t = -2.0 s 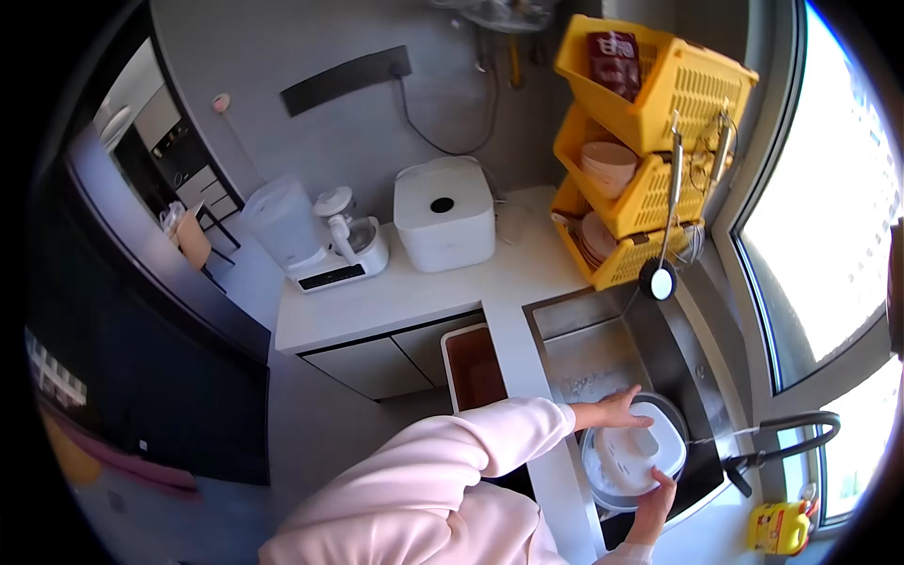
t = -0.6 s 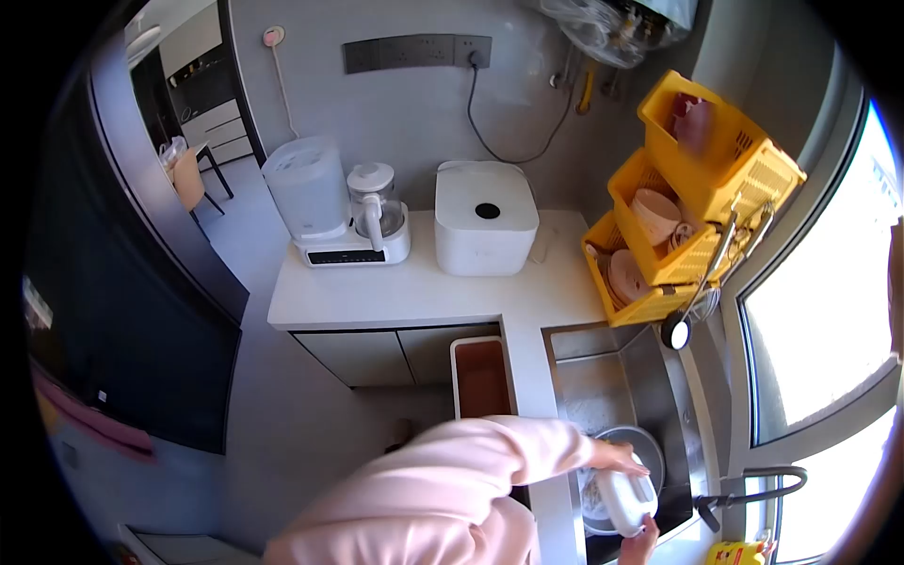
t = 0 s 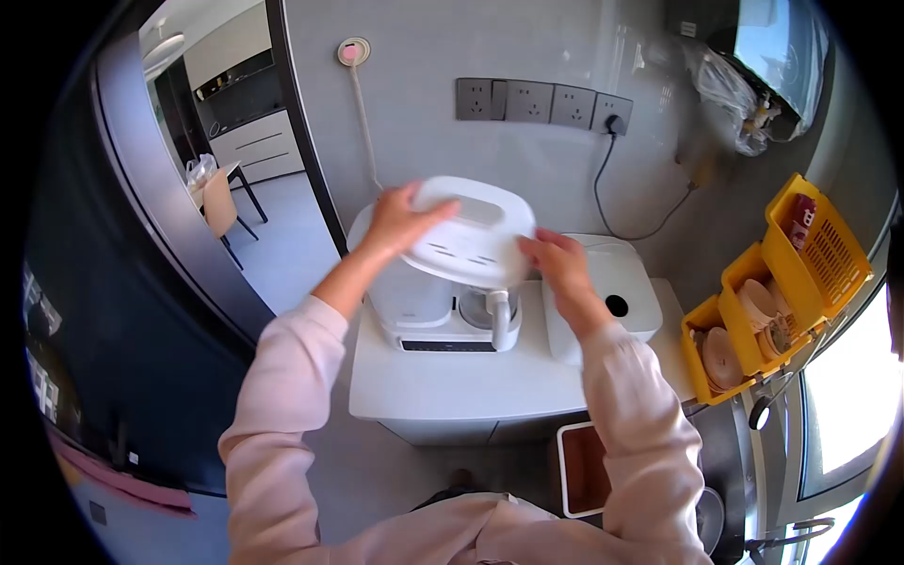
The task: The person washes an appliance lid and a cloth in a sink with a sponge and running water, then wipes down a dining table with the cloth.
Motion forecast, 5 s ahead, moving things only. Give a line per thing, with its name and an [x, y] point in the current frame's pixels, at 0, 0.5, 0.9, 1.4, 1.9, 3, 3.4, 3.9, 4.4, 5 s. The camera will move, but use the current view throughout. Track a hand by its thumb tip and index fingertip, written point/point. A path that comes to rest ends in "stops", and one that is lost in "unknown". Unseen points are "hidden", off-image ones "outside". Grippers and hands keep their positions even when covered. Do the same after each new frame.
large white sterilizer lid: [469, 232] [400, 225] [403, 225] [416, 220] stops
small round white kettle lid: [486, 263] [486, 263] [486, 263] [486, 263] [491, 264] [536, 225] [636, 454] outside outside [705, 557]
yellow and green sponge: hidden hidden hidden [681, 513] [681, 513] [681, 513] [681, 513] [689, 515] [691, 521] [717, 546]
left hand: [450, 204]/[433, 193] [385, 207]/[372, 209] [391, 214]/[389, 190] [412, 180]/[412, 162] [489, 265]/[500, 247] [527, 218]/[538, 207] [630, 457]/[652, 441] [681, 524]/[699, 515] [704, 517]/[701, 521] [715, 550]/[724, 545]
right hand: [525, 240]/[522, 236] [437, 216]/[451, 222] [433, 218]/[453, 221] [510, 284]/[521, 272] [500, 315]/[512, 312] [495, 305]/[528, 299] [676, 453]/[643, 432] outside outside/[710, 563] [730, 555]/[715, 545]

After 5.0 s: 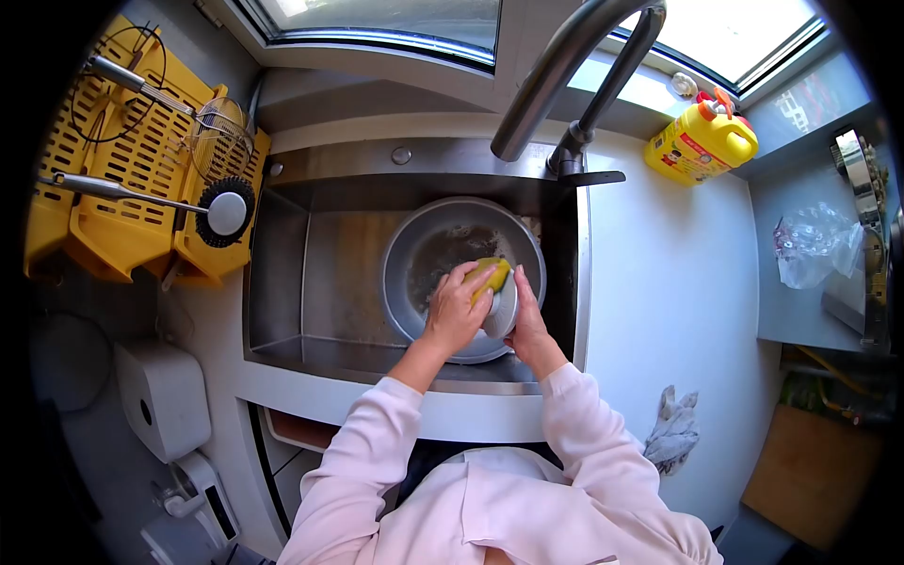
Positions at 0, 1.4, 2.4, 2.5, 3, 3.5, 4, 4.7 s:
small round white kettle lid: [501, 302] [502, 304] [506, 297] [497, 277] [490, 311] [509, 317] [491, 319] [493, 306]
yellow and green sponge: [489, 277] [488, 270] [498, 265] [510, 281] [490, 266] [468, 292] [468, 283] [460, 271]
left hand: [488, 296]/[493, 269] [483, 282]/[484, 264] [503, 286]/[505, 266] [513, 302]/[520, 282] [480, 273]/[484, 260] [478, 310]/[480, 288] [476, 298]/[483, 282] [467, 283]/[470, 267]
right hand: [525, 265]/[489, 272] [531, 267]/[494, 273] [520, 267]/[482, 275] [524, 270]/[490, 268] [518, 274]/[479, 280] [527, 281]/[508, 296] [516, 280]/[501, 299] [525, 272]/[505, 288]

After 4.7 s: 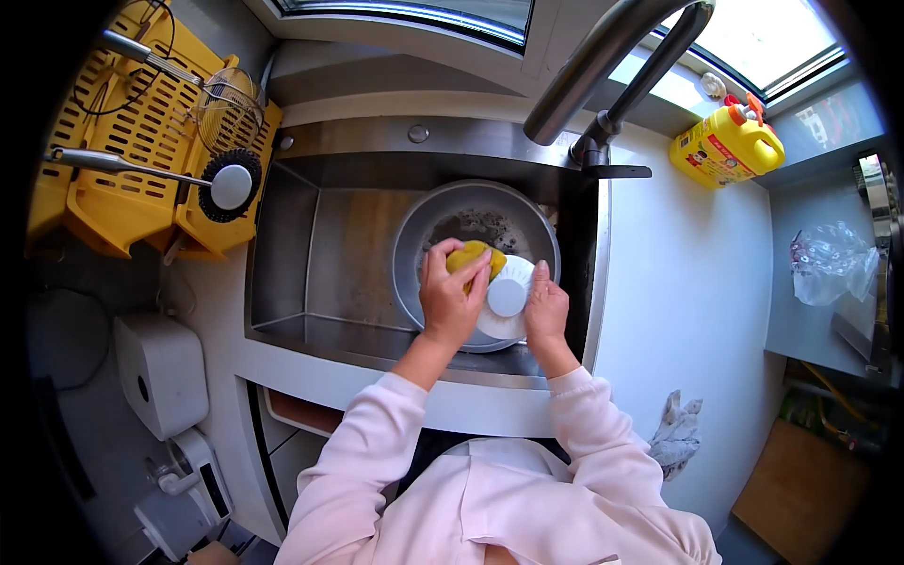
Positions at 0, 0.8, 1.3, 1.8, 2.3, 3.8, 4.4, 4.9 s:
small round white kettle lid: [506, 297] [511, 296] [519, 273] [513, 279] [523, 292] [508, 298] [531, 269] [512, 289]
yellow and green sponge: [475, 258] [476, 258] [479, 264] [474, 262] [477, 286] [491, 247] [485, 284] [471, 258]
left hand: [482, 271]/[487, 255] [489, 273]/[492, 257] [491, 272]/[489, 256] [491, 266]/[486, 243] [492, 298]/[497, 284] [502, 264]/[503, 250] [497, 287]/[496, 275] [487, 270]/[485, 260]
right hand: [542, 263]/[520, 278] [543, 262]/[523, 274] [556, 248]/[532, 262] [546, 257]/[526, 261] [558, 254]/[534, 265] [535, 257]/[524, 272] [567, 244]/[538, 249] [525, 257]/[518, 267]

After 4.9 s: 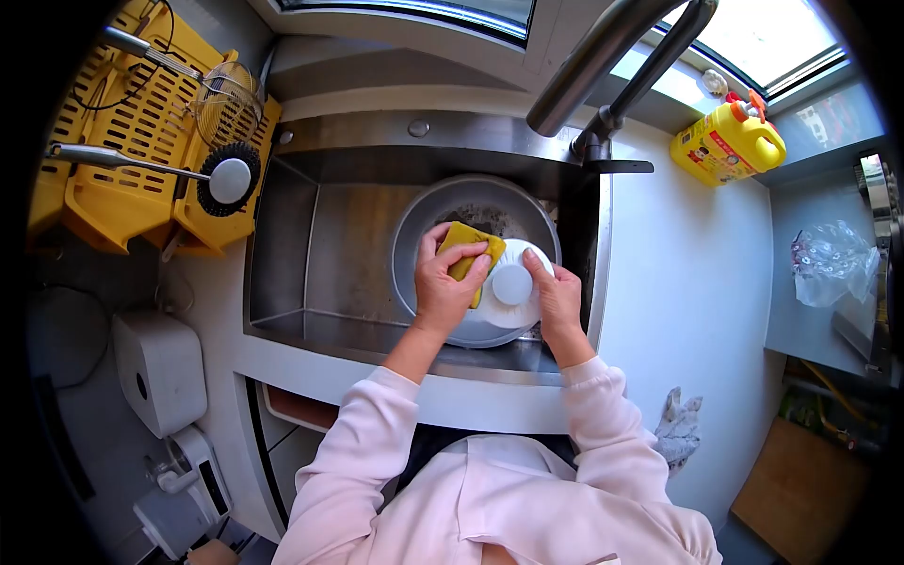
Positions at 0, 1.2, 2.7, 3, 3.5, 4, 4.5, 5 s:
small round white kettle lid: [513, 284] [519, 278] [519, 280] [533, 272] [518, 274] [529, 272] [539, 258] [520, 281]
yellow and green sponge: [472, 253] [458, 249] [480, 279] [459, 277] [467, 251] [483, 282] [489, 282] [472, 258]
left hand: [488, 265]/[486, 255] [468, 247]/[467, 240] [498, 281]/[490, 276] [472, 278]/[469, 271] [479, 252]/[474, 245] [493, 280]/[486, 274] [500, 277]/[492, 268] [485, 261]/[479, 257]
right hand: [526, 252]/[518, 262] [547, 260]/[533, 267] [544, 262]/[533, 274] [566, 256]/[549, 261] [549, 258]/[532, 262] [559, 252]/[545, 264] [574, 248]/[553, 249] [539, 259]/[526, 263]

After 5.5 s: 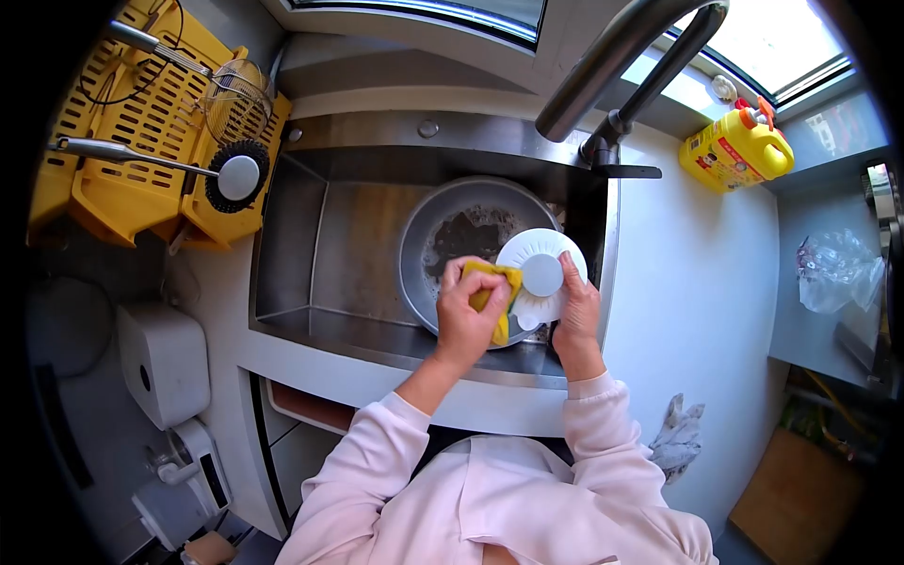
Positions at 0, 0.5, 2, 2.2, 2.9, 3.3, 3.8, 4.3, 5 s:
small round white kettle lid: [541, 275] [539, 277] [538, 270] [540, 268] [545, 285] [525, 307] [530, 313] [524, 311] [520, 318]
yellow and green sponge: [492, 292] [498, 293] [520, 301] [518, 301] [463, 293] [499, 272] [483, 295] [500, 277] [486, 288]
left hand: [504, 286]/[497, 284] [514, 296]/[510, 286] [526, 317]/[532, 308] [523, 313]/[527, 304] [480, 292]/[481, 283] [509, 283]/[510, 271] [499, 304]/[501, 295] [510, 293]/[516, 289] [503, 292]/[503, 269]
right hand: [565, 255]/[551, 256] [565, 257]/[550, 260] [566, 254]/[551, 258] [570, 251]/[554, 256] [573, 262]/[557, 264] [550, 286]/[535, 289] [566, 288]/[542, 291] [553, 290]/[533, 291] [542, 284]/[524, 290]

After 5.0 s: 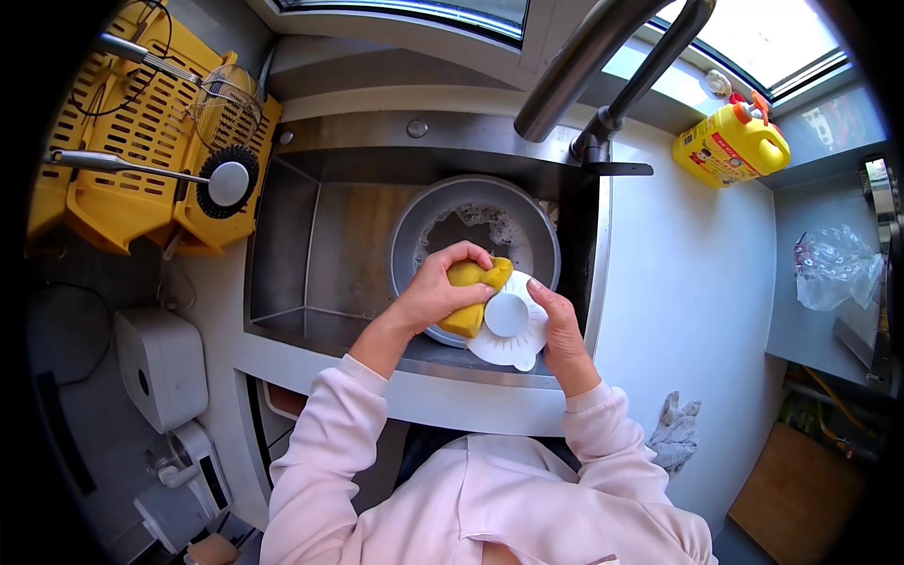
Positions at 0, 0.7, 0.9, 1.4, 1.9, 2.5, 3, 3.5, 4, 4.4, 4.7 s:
small round white kettle lid: [508, 319] [521, 305] [520, 305] [504, 325] [498, 341] [497, 356] [519, 303] [520, 298] [506, 330] [512, 322] [515, 321]
yellow and green sponge: [473, 290] [481, 276] [474, 277] [496, 291] [501, 304] [517, 316] [456, 293] [446, 294] [505, 284] [505, 277] [497, 289]
left hand: [491, 293]/[491, 270] [487, 283]/[492, 275] [484, 287]/[489, 279] [484, 292]/[494, 288] [494, 315]/[504, 316] [510, 327]/[518, 325] [473, 293]/[477, 290] [454, 279]/[452, 267] [514, 296]/[527, 290] [514, 276]/[526, 273] [511, 278]/[515, 272]
right hand: [531, 284]/[513, 291] [509, 325]/[519, 293] [508, 322]/[517, 294] [490, 344]/[493, 317] [490, 353]/[492, 326] [494, 358]/[492, 330] [528, 319]/[531, 290] [513, 323]/[525, 292] [496, 329]/[503, 301] [503, 323]/[509, 297] [506, 325]/[512, 303]

